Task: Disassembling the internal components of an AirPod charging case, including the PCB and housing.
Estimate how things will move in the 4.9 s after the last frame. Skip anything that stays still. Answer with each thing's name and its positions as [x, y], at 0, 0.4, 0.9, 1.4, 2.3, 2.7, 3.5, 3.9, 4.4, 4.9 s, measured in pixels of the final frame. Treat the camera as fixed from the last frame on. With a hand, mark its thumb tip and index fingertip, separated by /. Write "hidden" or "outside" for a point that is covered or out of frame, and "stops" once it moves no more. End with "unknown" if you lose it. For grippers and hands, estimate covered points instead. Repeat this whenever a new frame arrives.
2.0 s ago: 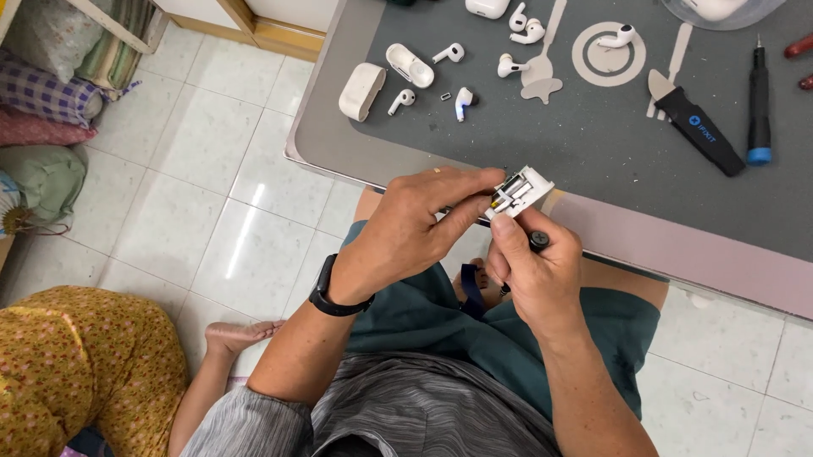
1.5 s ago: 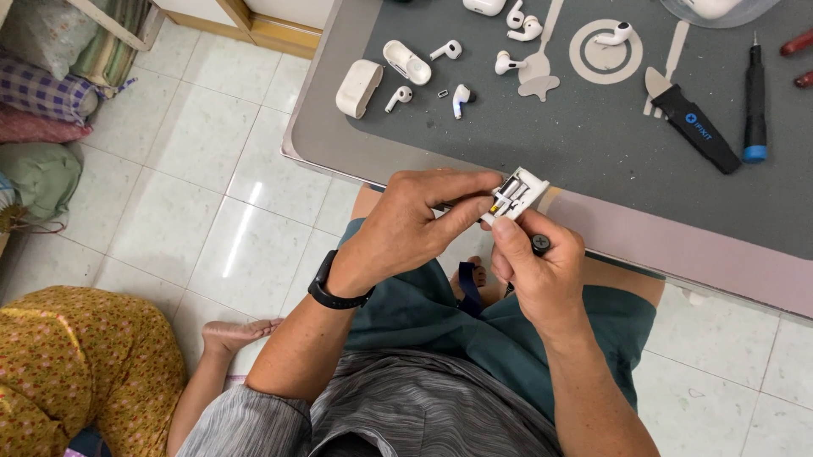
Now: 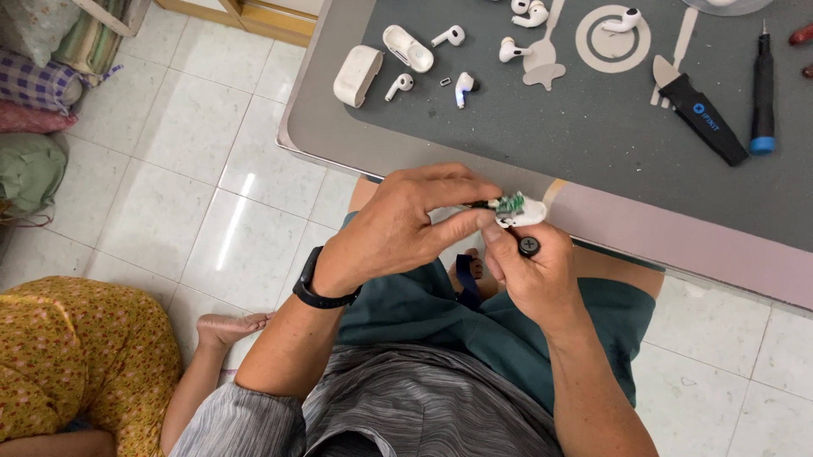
white charging case insert with green circuit board: [516, 209] [503, 199] [508, 163] [508, 160] [513, 167] [512, 172] [517, 178] [517, 181] [517, 188] [519, 191]
black precision screwdriver: [528, 246] [521, 237] [553, 183] [555, 181] [584, 191] [585, 190] [598, 196] [582, 202] stops
left hand: [486, 217]/[506, 197] [497, 212]/[510, 186] [490, 177]/[511, 150] [496, 175]/[514, 153] [493, 181]/[504, 148] [496, 185]/[508, 160] [487, 195]/[504, 166] [492, 194]/[501, 168] [495, 198]/[505, 175] [490, 202]/[503, 182]
right hand: [485, 220]/[490, 280] [488, 218]/[483, 263] [526, 184]/[525, 155] [525, 181]/[531, 154] [548, 188]/[546, 156] [547, 183]/[542, 164] [548, 191]/[551, 169] [531, 204]/[538, 160] [529, 200]/[525, 177] [529, 211]/[527, 180]

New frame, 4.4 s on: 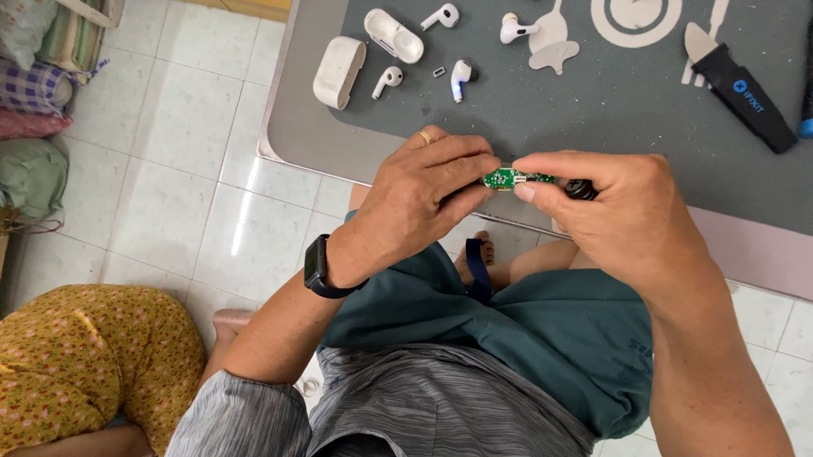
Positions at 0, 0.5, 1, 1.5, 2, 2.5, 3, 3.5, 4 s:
black precision screwdriver: [579, 189] [582, 193] [578, 200] [579, 201] [585, 200] [579, 202] [574, 218] [583, 190] [576, 196]
left hand: [490, 191]/[499, 166] [485, 195]/[498, 174] [488, 193]/[498, 176] [486, 188]/[505, 163] [488, 188]/[506, 165] [492, 164]/[503, 139] [507, 191]/[536, 146] [509, 193]/[529, 138] [504, 195]/[520, 166]
right hand: [528, 191]/[524, 165] [528, 203]/[525, 169] [529, 192]/[529, 168] [533, 197]/[527, 170] [535, 196]/[538, 154] [528, 191]/[548, 172] [542, 215]/[544, 176] [525, 197]/[527, 158] [526, 192]/[528, 154]

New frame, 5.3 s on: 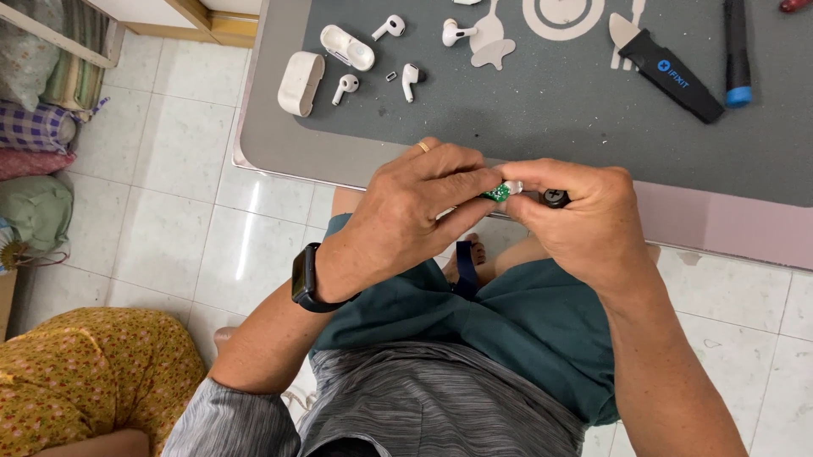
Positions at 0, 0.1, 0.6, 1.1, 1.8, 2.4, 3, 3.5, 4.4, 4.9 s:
black precision screwdriver: [555, 198] [556, 197] [556, 200] [560, 202] [564, 199] [566, 197] [575, 197] [582, 199] stops
left hand: [491, 204]/[502, 178] [493, 205]/[502, 178] [484, 203]/[497, 173] [479, 192]/[494, 164] [488, 190]/[507, 170] [495, 201]/[506, 171] [506, 203]/[509, 177] [508, 206]/[500, 173] [501, 214]/[499, 187] [501, 214]/[498, 188]
right hand: [505, 204]/[503, 169] [507, 205]/[501, 172] [498, 203]/[501, 169] [498, 203]/[503, 173] [501, 204]/[507, 177] [518, 201]/[511, 166] [523, 202]/[518, 165] [532, 206]/[524, 167] [525, 207]/[525, 167] [522, 206]/[524, 166]

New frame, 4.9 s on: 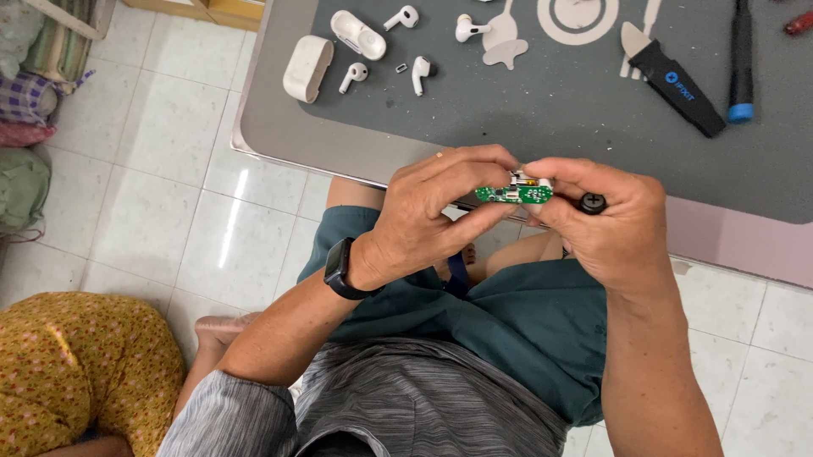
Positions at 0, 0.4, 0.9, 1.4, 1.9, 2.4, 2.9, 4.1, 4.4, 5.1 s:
white charging case insert with green circuit board: [517, 190] [509, 193] [516, 195] [515, 194] [519, 193] [515, 191] [513, 195] [500, 196] [499, 201] [511, 186]
black precision screwdriver: [591, 203] [583, 206] [581, 206] [579, 206] [575, 205] [573, 207] [573, 216] [563, 228] [561, 231] [568, 214]
left hand: [511, 211]/[512, 184] [513, 215]/[524, 171] [514, 213]/[525, 186] [514, 213]/[526, 184] [499, 213]/[518, 193] [495, 207]/[512, 192] [490, 211]/[511, 202] [486, 216]/[489, 224] [495, 226]/[505, 198] [496, 191]/[509, 168]
right hand: [530, 205]/[535, 165] [532, 204]/[531, 171] [525, 204]/[527, 169] [521, 204]/[526, 168] [527, 199]/[523, 170] [523, 199]/[523, 167] [523, 199]/[524, 171] [527, 198]/[519, 189] [514, 212]/[517, 173] [509, 208]/[515, 170]

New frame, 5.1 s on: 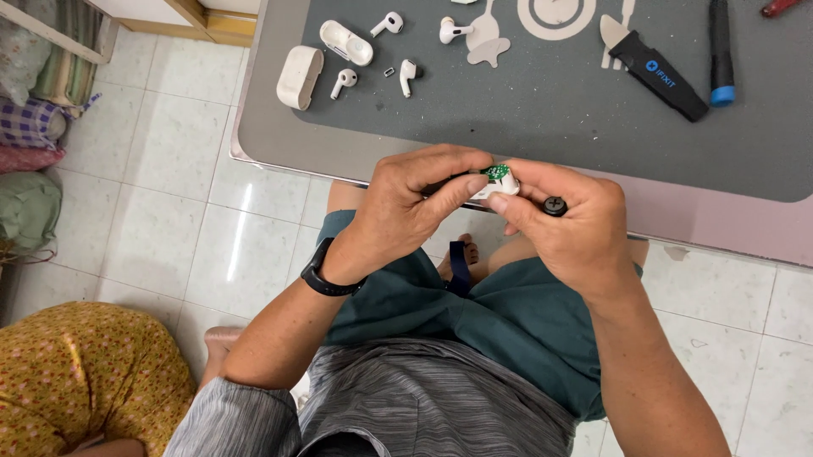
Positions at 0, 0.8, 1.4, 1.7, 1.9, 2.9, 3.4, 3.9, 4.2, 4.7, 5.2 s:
white charging case insert with green circuit board: [495, 182] [494, 179] [490, 180] [493, 178] [492, 181] [497, 169] [494, 168] [494, 166] [497, 165] [497, 162] [502, 160]
black precision screwdriver: [554, 207] [566, 200] [551, 252] [551, 253] [550, 253] [550, 248] [554, 251] [552, 245] [553, 244] [547, 242] [545, 243]
left hand: [480, 186]/[492, 164] [494, 209]/[503, 150] [479, 195]/[505, 167] [486, 195]/[508, 169] [485, 194]/[510, 168] [474, 196]/[485, 148] [470, 182]/[478, 145] [473, 188]/[485, 143] [477, 192]/[486, 136] [474, 194]/[483, 141] [460, 171]/[476, 139]
right hand: [496, 204]/[500, 166] [511, 188]/[512, 158] [529, 174]/[511, 154] [529, 172]/[514, 152] [527, 172]/[511, 155] [538, 180]/[533, 144] [539, 164]/[520, 142] [539, 148]/[515, 146] [544, 151]/[521, 139] [541, 161]/[534, 135] [543, 167]/[541, 143]

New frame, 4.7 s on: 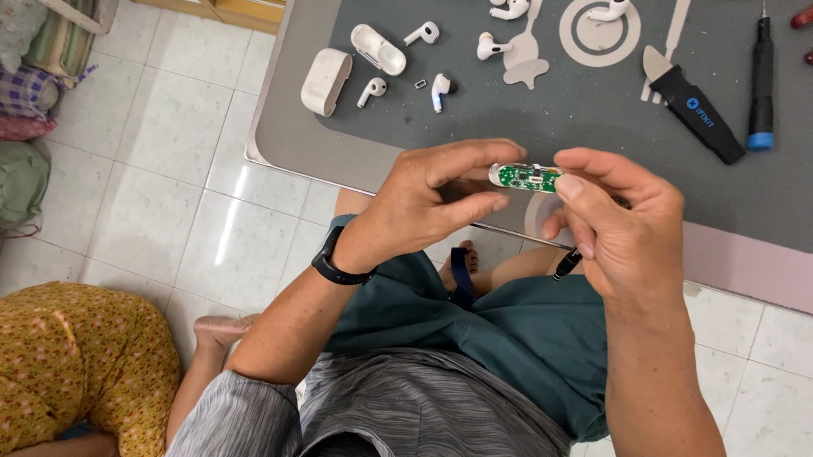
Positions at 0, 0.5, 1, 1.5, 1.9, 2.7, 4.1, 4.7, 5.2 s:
black precision screwdriver: [569, 261] [566, 262] [565, 264] [563, 263] [559, 262] [559, 264] [568, 263] [576, 266] [606, 267]
left hand: [500, 208]/[515, 156] [489, 184]/[507, 154] [494, 186]/[504, 154] [489, 190]/[502, 151] [490, 188]/[502, 150] [490, 195]/[504, 155] [492, 204]/[505, 165] [514, 190]/[531, 168] [519, 201]/[539, 168]
right hand: [571, 181]/[564, 154] [571, 187]/[571, 162] [567, 190]/[561, 168] [560, 194]/[558, 161] [557, 197]/[558, 163] [556, 203]/[561, 164] [566, 199]/[564, 172] [554, 177]/[540, 162] [564, 177]/[559, 162]

